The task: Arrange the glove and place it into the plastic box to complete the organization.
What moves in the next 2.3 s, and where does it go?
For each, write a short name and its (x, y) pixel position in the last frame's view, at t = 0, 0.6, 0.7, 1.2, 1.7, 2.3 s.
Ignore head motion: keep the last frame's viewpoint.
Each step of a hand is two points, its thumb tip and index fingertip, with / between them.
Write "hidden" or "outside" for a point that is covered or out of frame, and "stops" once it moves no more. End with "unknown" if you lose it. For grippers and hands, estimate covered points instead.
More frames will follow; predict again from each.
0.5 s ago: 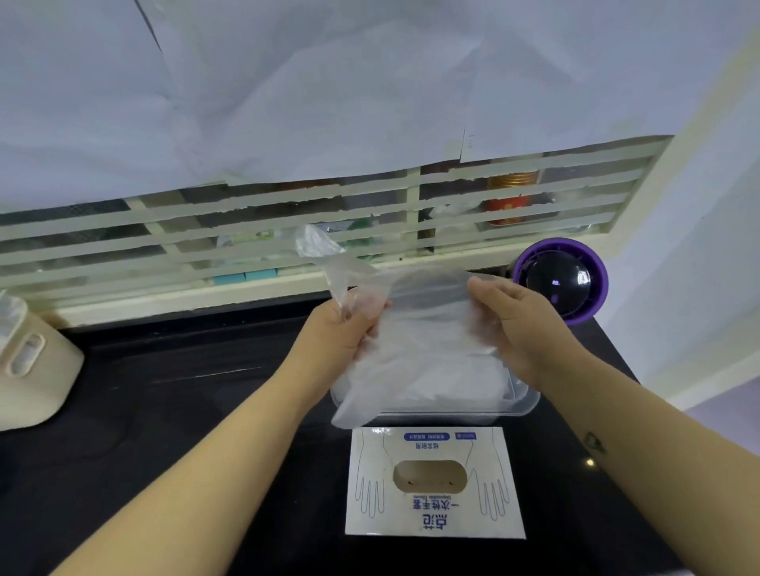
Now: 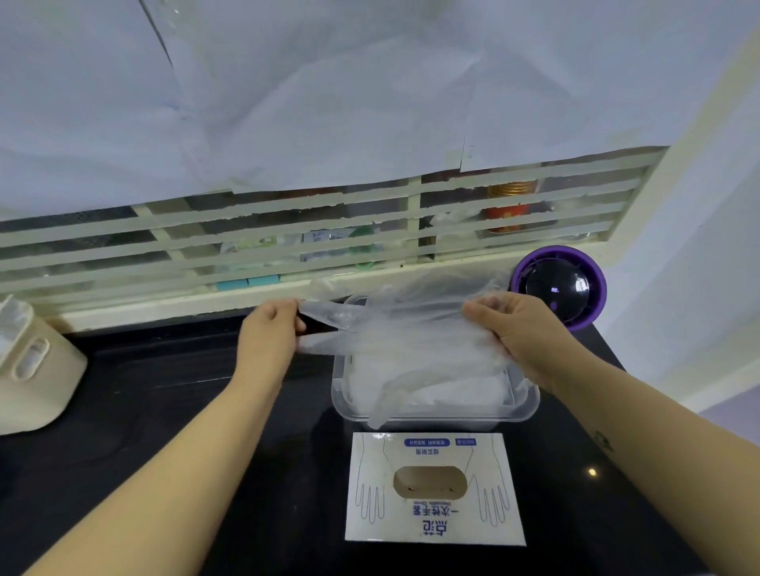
clear disposable plastic glove: (406, 333) (423, 339) (426, 335) (438, 344) (434, 360) (417, 372)
left hand: (288, 297)/(302, 312) (404, 275)/(416, 269) (398, 271)/(409, 262) (435, 369)/(444, 330) (429, 396)/(434, 346) (408, 404)/(406, 351)
right hand: (463, 304)/(459, 312) (459, 297)/(454, 299) (464, 294)/(459, 297) (471, 323)/(473, 317) (450, 399)/(445, 337) (440, 403)/(428, 351)

